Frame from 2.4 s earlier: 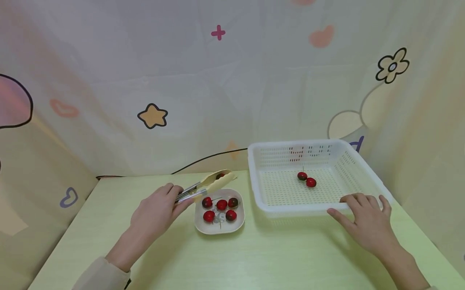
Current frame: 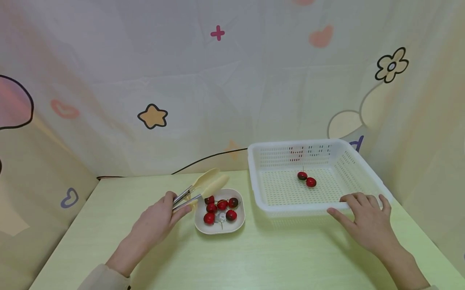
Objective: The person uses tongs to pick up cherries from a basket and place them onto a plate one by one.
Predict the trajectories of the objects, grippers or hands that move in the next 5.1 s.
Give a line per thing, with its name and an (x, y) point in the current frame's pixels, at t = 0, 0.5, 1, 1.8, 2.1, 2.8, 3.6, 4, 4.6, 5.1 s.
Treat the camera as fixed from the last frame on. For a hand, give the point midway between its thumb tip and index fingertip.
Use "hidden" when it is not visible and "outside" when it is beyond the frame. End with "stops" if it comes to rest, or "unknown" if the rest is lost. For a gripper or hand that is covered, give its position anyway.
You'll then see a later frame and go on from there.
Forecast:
yellow-tipped metal tongs: (196, 192) (205, 187) (222, 175) (250, 167) (258, 165) (281, 170) (296, 175) (299, 176) (300, 181) (299, 181)
left hand: (190, 200) (198, 195) (214, 183) (239, 174) (246, 172) (267, 173) (286, 174) (290, 175) (290, 180) (288, 182)

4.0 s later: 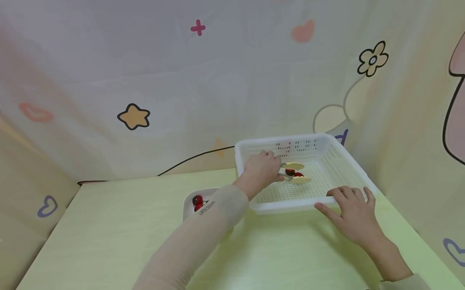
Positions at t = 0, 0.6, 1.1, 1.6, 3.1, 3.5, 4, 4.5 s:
yellow-tipped metal tongs: (286, 172) (288, 177) (286, 177) (288, 176) (261, 170) (246, 171) (232, 177) (208, 188)
red cherry: (299, 176) (299, 176) (299, 178) (302, 175) (283, 165) (269, 163) (256, 165) (235, 176)
left hand: (277, 171) (277, 176) (276, 179) (276, 177) (246, 177) (232, 180) (219, 184) (200, 195)

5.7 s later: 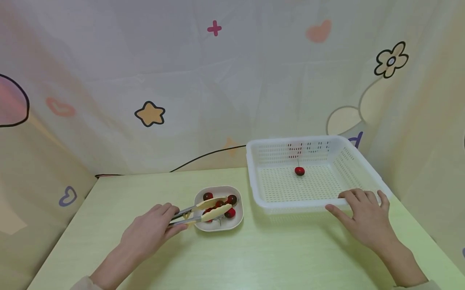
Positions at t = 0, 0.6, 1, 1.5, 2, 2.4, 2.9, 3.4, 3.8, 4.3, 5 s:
yellow-tipped metal tongs: (198, 213) (198, 217) (198, 214) (206, 199) (221, 190) (232, 181) (243, 172) (253, 167) (260, 163) (271, 162) (281, 164)
red cherry: (219, 206) (219, 213) stops
left hand: (188, 217) (187, 219) (189, 216) (196, 204) (212, 195) (223, 187) (233, 177) (241, 172) (248, 168) (260, 166) (271, 167)

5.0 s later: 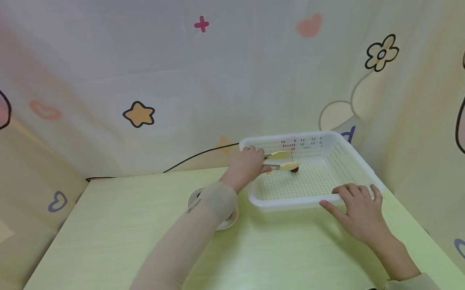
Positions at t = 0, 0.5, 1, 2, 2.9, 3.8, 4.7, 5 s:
yellow-tipped metal tongs: (275, 162) (278, 164) (279, 166) (278, 164) (265, 157) (242, 160) (205, 174) (195, 186)
red cherry: (294, 168) (294, 168) (293, 164) (295, 160) (287, 150) (268, 147) (234, 158) (224, 168)
left hand: (265, 165) (270, 167) (271, 170) (271, 167) (257, 162) (232, 166) (200, 180) (191, 191)

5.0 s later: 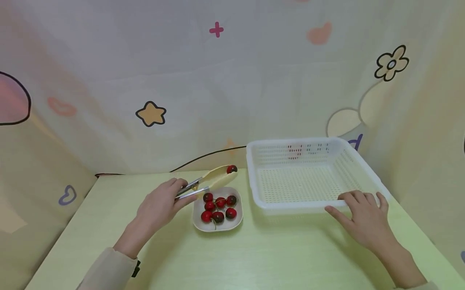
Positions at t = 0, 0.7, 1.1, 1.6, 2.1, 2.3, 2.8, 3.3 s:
yellow-tipped metal tongs: (202, 185) (196, 199) (196, 203) (185, 201) (169, 197) (164, 197) (162, 201) (164, 204)
red cherry: (232, 169) (224, 187) (222, 195) stops
left hand: (198, 190) (191, 204) (190, 207) (182, 204) (167, 204) (163, 206) (161, 210) (163, 213)

